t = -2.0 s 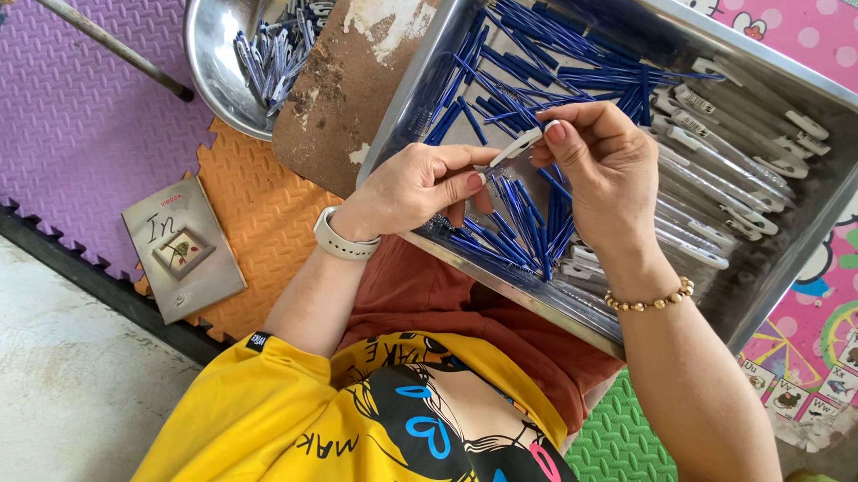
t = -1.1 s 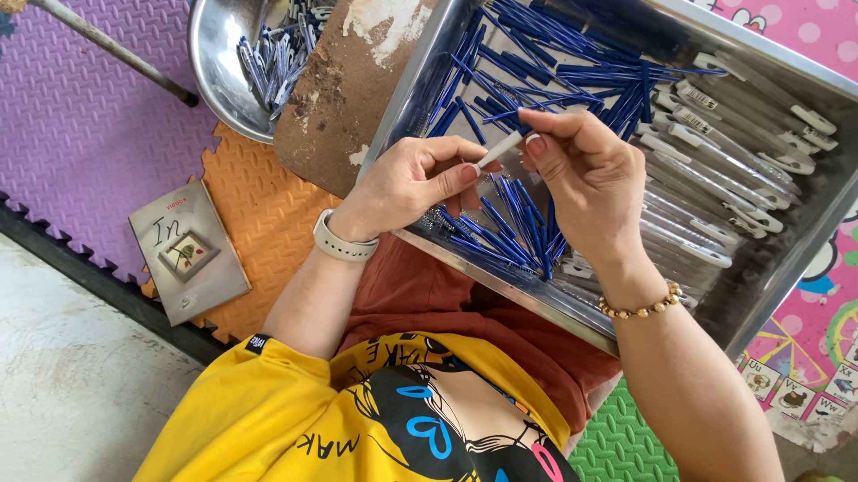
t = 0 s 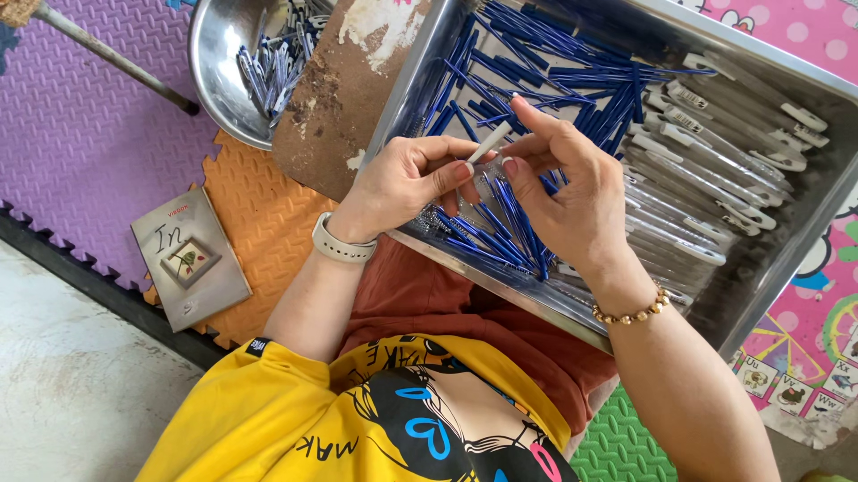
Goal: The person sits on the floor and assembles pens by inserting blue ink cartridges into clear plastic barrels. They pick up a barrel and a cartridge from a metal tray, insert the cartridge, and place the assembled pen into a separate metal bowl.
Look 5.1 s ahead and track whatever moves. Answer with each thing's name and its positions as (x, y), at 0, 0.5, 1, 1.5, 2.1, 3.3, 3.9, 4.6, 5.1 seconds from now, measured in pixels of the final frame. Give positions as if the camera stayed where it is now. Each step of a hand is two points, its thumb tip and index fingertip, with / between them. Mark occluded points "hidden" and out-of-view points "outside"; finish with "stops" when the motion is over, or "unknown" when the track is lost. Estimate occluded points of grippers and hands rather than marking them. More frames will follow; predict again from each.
clear pen with white clip: (484, 147) (485, 139) (465, 112) (259, 20) hidden hidden hidden hidden hidden
clear pen barrel with white clip: hidden hidden hidden hidden (645, 154) (467, 103) (463, 103) (475, 119) (489, 129)
left hand: (470, 171)/(492, 159) (471, 162)/(495, 151) (463, 136)/(478, 114) (272, 53)/(275, 27) (220, 48)/(201, 17) (450, 130)/(466, 101) (441, 132)/(459, 103) (449, 136)/(473, 113) (460, 145)/(485, 126)
right hand: (510, 157)/(514, 103) (497, 162)/(508, 101) (664, 166)/(694, 118) (645, 185)/(666, 155) (651, 162)/(677, 161) (503, 133)/(496, 92) (538, 122)/(524, 116) (526, 125)/(523, 119) (546, 104)/(561, 102)

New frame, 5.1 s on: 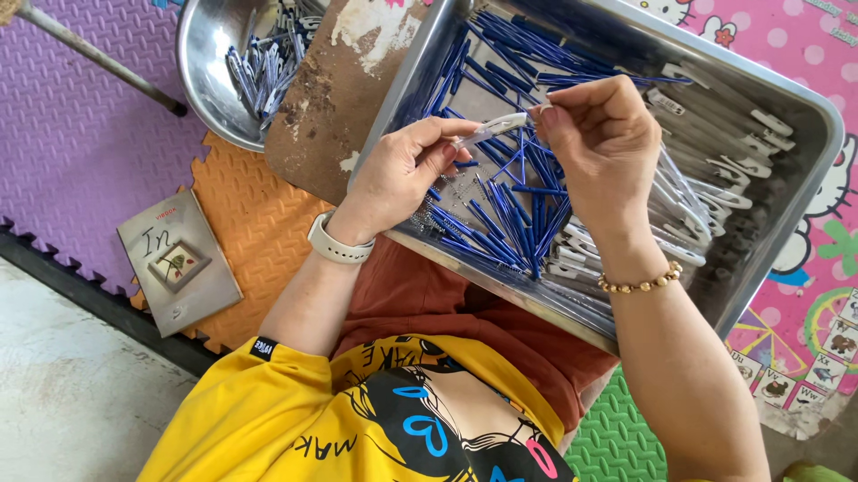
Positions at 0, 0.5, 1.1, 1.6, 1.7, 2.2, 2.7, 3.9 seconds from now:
clear pen barrel with white clip: (485, 131) (485, 134) (480, 132) (473, 121) (475, 123) (486, 136) (483, 134) (470, 115)
thin blue ink cartridge: hidden hidden hidden (508, 167) (514, 157) (613, 91) (534, 116) hidden
left hand: (457, 147)/(481, 128) (462, 149)/(479, 131) (457, 147)/(475, 125) (448, 141)/(470, 119) (451, 143)/(471, 121) (462, 152)/(481, 135) (460, 152)/(480, 130) (449, 143)/(463, 117)
right hand: (541, 107)/(555, 105) (530, 114)/(539, 110) (529, 122)/(527, 110) (520, 165)/(511, 159) (519, 141)/(511, 136) (635, 77)/(701, 64) (544, 111)/(541, 97) (514, 148)/(492, 126)

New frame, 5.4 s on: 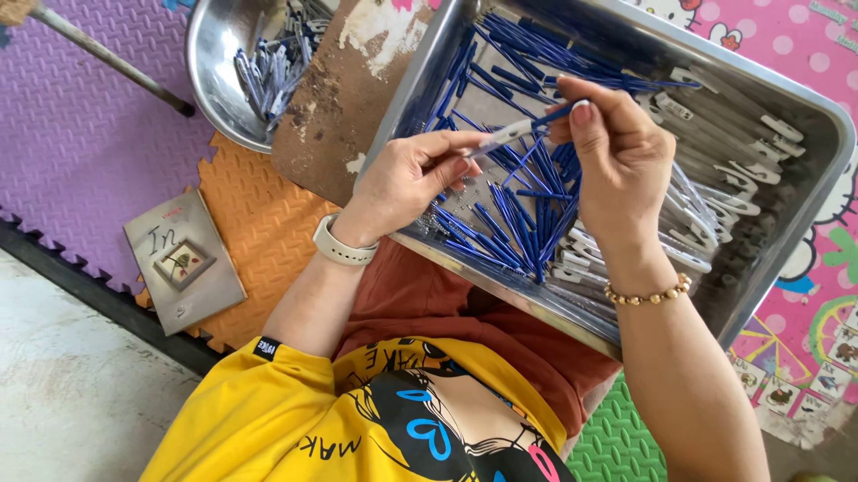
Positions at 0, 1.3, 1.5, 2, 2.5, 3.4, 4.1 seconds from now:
clear pen barrel with white clip: (493, 142) (498, 139) (501, 141) (496, 148) (477, 137) (473, 142) (473, 146)
left hand: (472, 165)/(489, 138) (474, 162)/(496, 139) (475, 165)/(496, 141) (475, 164)/(493, 150) (474, 159)/(489, 141) (474, 174)/(489, 155) (473, 183)/(490, 151)
right hand: (577, 103)/(564, 84) (534, 121)/(538, 115) (549, 116)/(546, 112) (530, 124)/(528, 118) (456, 192)/(517, 86) (463, 185)/(488, 104) (463, 195)/(493, 107)

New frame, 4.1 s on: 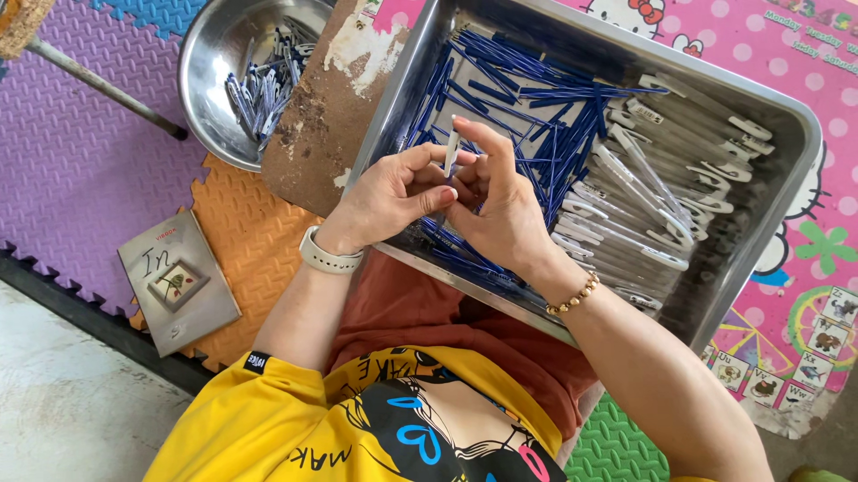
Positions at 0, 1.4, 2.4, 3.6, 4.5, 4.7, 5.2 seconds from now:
clear pen barrel with white clip: (450, 155) (448, 153) (435, 146) hidden hidden hidden hidden
clear pen barrel with white clip: hidden hidden hidden (676, 84) (443, 137) (448, 141) (451, 145)
left hand: (453, 191)/(468, 160) (448, 178)/(469, 147) (444, 154)/(462, 135) (330, 70)/(323, 66) (428, 160)/(449, 134) (432, 160)/(454, 138) (438, 163)/(458, 144)
right hand: (444, 203)/(466, 118) (443, 194)/(462, 115) (544, 162)/(547, 135) (664, 91)/(673, 117) (476, 187)/(485, 182) (476, 192)/(490, 171) (481, 191)/(495, 182)

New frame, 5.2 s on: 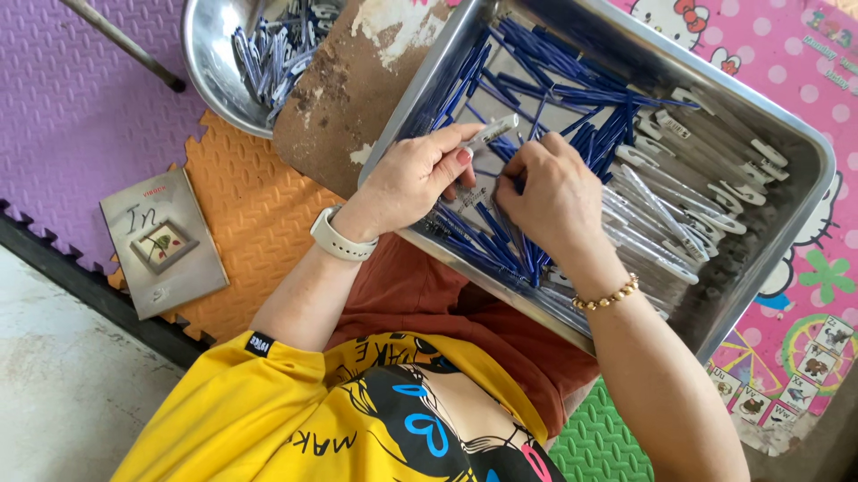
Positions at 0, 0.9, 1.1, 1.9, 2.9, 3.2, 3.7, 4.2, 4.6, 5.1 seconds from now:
clear pen barrel with white clip: (484, 135) (493, 151) (493, 152) (489, 153) stops
right hand: (501, 185)/(517, 178) (546, 141)/(555, 137) (537, 143)/(545, 138) (535, 142)/(543, 134) (522, 166)/(520, 169) (615, 98)/(636, 100) (643, 98)/(680, 93) (518, 149)/(521, 136) (500, 204)/(499, 197) (497, 208)/(508, 199)

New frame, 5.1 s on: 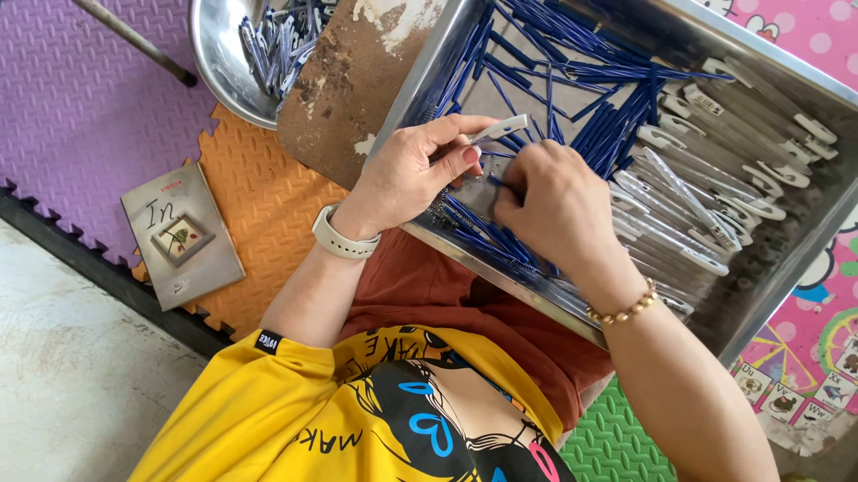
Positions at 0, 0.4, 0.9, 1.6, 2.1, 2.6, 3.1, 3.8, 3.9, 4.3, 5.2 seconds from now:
left hand: (477, 149)/(500, 126) (483, 151)/(503, 129) (484, 159)/(508, 132) (483, 157)/(505, 134) (483, 163)/(505, 140) (481, 157)/(500, 133) (485, 161)/(504, 113) (475, 140)/(501, 142) (467, 133)/(497, 133) (478, 150)/(500, 142) (479, 150)/(497, 134)
right hand: (506, 196)/(518, 187) (562, 126)/(565, 114) (562, 121)/(594, 101) (538, 132)/(536, 124) (535, 139)/(536, 128) (549, 123)/(545, 117) (544, 126)/(542, 127) (524, 138)/(539, 108) (509, 151)/(532, 96) (511, 161)/(519, 109) (521, 157)/(526, 95)

